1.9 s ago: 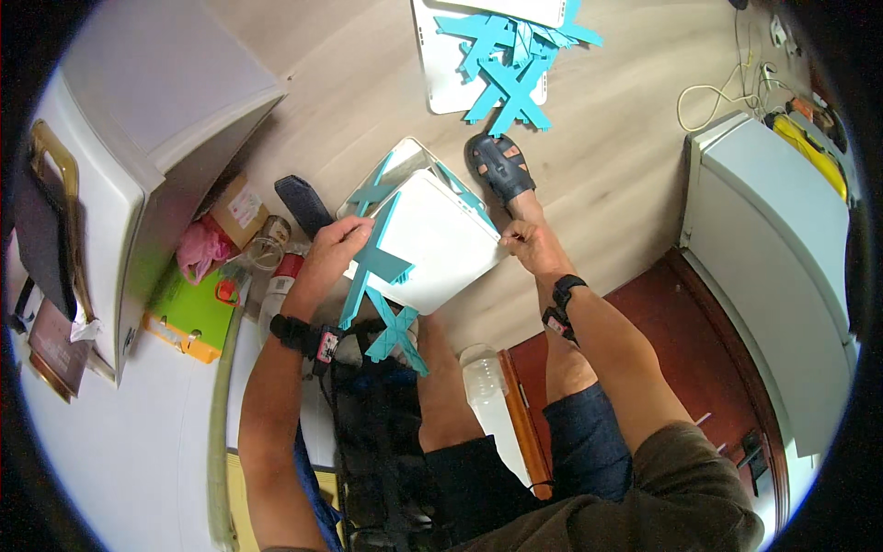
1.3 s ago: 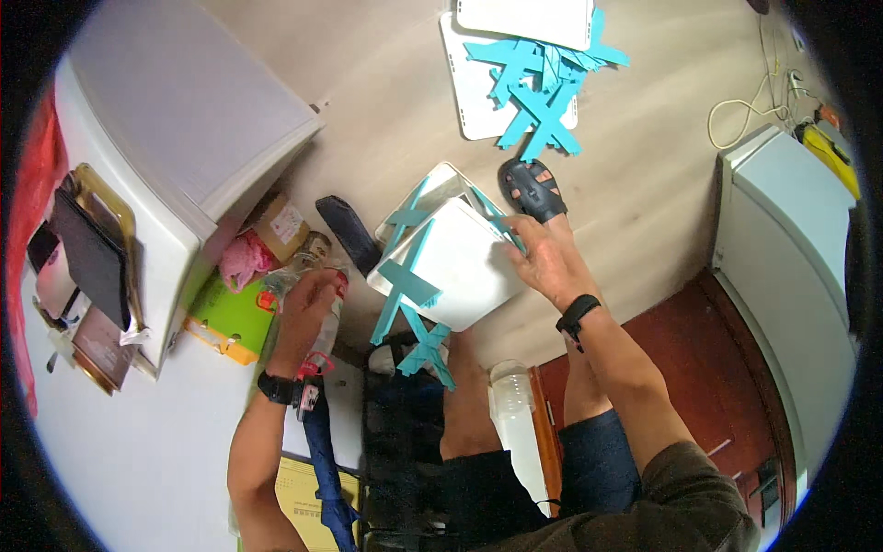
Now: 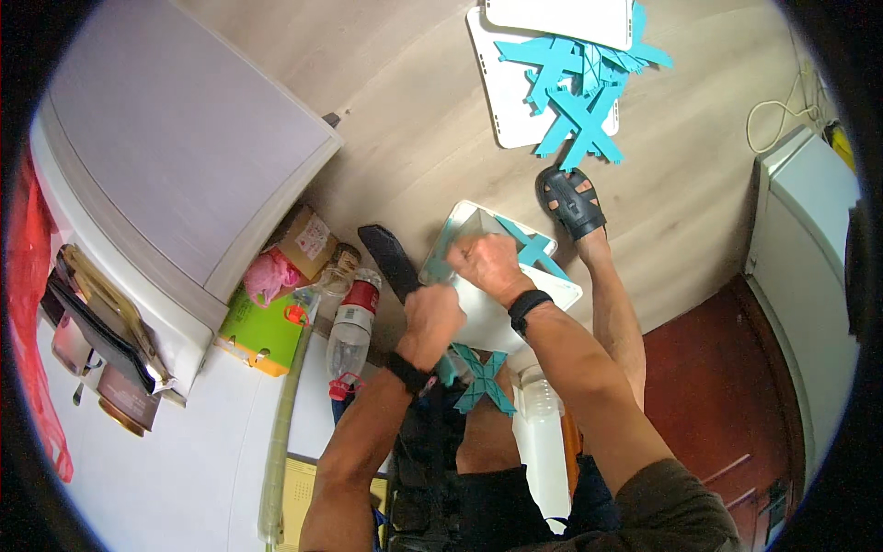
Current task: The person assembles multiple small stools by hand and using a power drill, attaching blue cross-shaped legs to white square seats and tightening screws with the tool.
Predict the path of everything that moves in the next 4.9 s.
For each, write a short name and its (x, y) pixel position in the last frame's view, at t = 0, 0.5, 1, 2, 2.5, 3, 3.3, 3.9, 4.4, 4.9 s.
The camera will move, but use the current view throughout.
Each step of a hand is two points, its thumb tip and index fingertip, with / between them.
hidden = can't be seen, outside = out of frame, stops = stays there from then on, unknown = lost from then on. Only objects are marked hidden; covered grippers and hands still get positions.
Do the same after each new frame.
white stool assembly with teal braces: (499, 283) (489, 294) (471, 292) (475, 313) (496, 295) (518, 275) (525, 261) (500, 279) (497, 283) (491, 295)
teal cross-shaped leg: (439, 331) (440, 344) (464, 338) (464, 346) (544, 246) hidden hidden hidden hidden hidden
left hand: (452, 306)/(446, 305) (395, 305)/(411, 321) (432, 319)/(444, 310) (453, 300)/(447, 286) (457, 308)/(449, 298) (497, 332)/(496, 320) (515, 318)/(520, 309) (509, 323)/(505, 313) (511, 323)/(512, 313) (498, 330)/(500, 324)
right hand: (456, 244)/(466, 253) (454, 249)/(465, 255) (415, 318)/(427, 304) (449, 329)/(443, 307) (518, 208)/(491, 181) (503, 283)/(503, 277) (489, 357)/(497, 353) (493, 352)/(499, 348) (492, 340)/(508, 331) (487, 334)/(505, 326)

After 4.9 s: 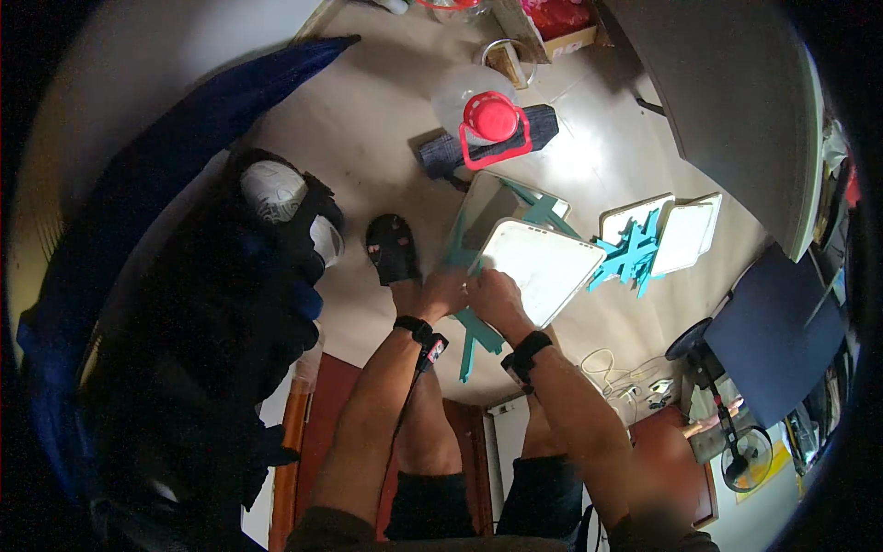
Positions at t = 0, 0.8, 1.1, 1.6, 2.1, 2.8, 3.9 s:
white stool assembly with teal braces: (535, 262) (528, 264) (529, 261) (535, 255) (533, 258) (530, 262) (516, 275)
teal cross-shaped leg: (475, 327) (470, 319) (471, 319) (479, 311) (487, 327) (622, 313) (600, 280)
left hand: (473, 282)/(463, 277) (438, 289)/(447, 278) (454, 308)/(451, 277) (459, 298)/(456, 265) (466, 302)/(461, 270) (460, 290)/(457, 264) (541, 285)/(552, 251)
right hand: (470, 277)/(480, 286) (460, 345)/(461, 303) (472, 322)/(458, 295) (480, 290)/(464, 293) (495, 304)/(469, 314) (627, 300)/(638, 284) (555, 294)/(553, 284)

